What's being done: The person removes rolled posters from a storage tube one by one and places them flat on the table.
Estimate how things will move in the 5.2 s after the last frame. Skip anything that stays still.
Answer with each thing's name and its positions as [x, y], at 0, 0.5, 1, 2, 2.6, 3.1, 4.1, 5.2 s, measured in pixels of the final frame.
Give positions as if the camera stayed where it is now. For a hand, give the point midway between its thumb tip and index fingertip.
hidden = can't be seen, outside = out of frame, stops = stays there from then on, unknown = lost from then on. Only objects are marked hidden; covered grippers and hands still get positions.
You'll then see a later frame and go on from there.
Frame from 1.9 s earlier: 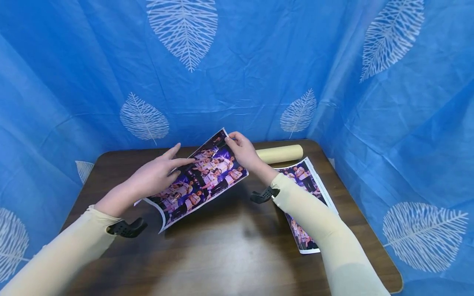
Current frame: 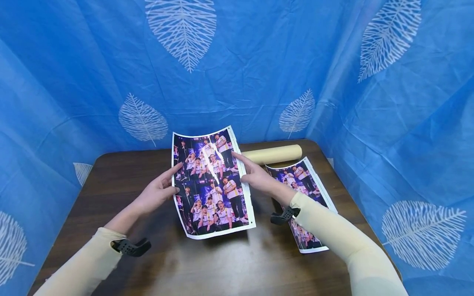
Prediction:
purple group photo poster: [211, 182] [219, 200] [227, 221] [234, 219] stops
left hand: [182, 176] [190, 194] [200, 212] [207, 212] [207, 214] [212, 217] [214, 229] [212, 210]
right hand: [237, 166] [246, 183] [253, 204] [259, 201] [259, 204] [259, 207] unknown

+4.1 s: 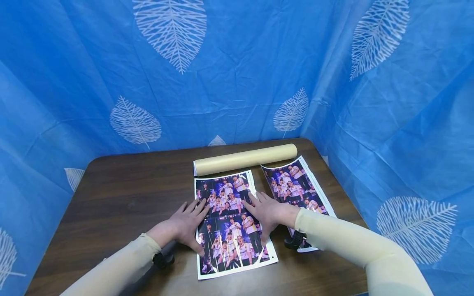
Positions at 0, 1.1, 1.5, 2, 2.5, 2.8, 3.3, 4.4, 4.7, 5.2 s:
left hand: [209, 230] [208, 212] [206, 206] [206, 205] unknown

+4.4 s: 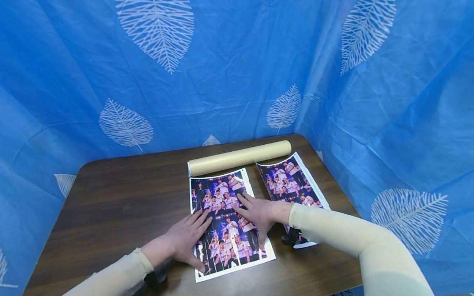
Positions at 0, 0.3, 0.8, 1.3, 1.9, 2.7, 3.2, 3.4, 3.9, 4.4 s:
left hand: [211, 244] [210, 245] [211, 246] [211, 251] [211, 251] [212, 245] [213, 223] [213, 218] [197, 194] [183, 180]
right hand: [246, 228] [246, 229] [246, 232] [248, 238] [249, 238] [245, 233] [233, 217] [231, 213] [229, 187] [227, 175]

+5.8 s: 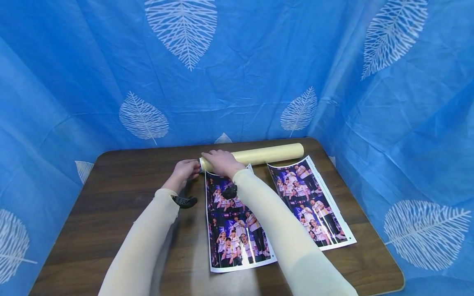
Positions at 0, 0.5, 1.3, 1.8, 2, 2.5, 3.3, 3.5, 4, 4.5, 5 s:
dark photo poster with white back: [201, 164] hidden hidden [197, 166] [196, 166] [192, 168] [185, 169] [182, 170] [177, 170] [173, 170] [170, 171]
left hand: [199, 163] [202, 162] [201, 163] [193, 163] [194, 164] [184, 166] [169, 168] [166, 168] [154, 170] [146, 170] [137, 171]

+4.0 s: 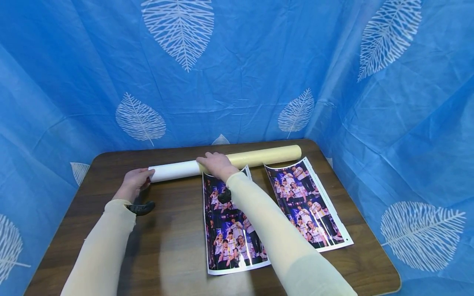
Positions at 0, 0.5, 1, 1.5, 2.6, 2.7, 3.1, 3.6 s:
dark photo poster with white back: [174, 171] [170, 172] [167, 173] [163, 173] [157, 174] [156, 174] [152, 175] [142, 173]
left hand: [151, 171] [143, 172] [134, 173] [128, 173] [111, 176] [109, 176] [103, 176] [92, 172]

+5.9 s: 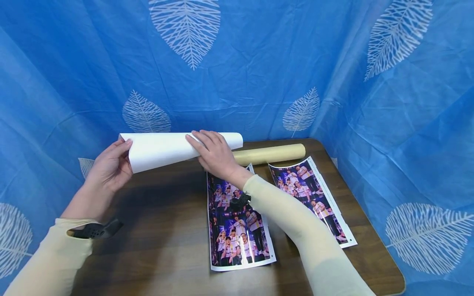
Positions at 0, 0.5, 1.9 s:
dark photo poster with white back: [180, 148] [180, 150] [202, 171]
left hand: [130, 137] [134, 131] [172, 159]
right hand: [193, 146] [200, 137] [191, 148]

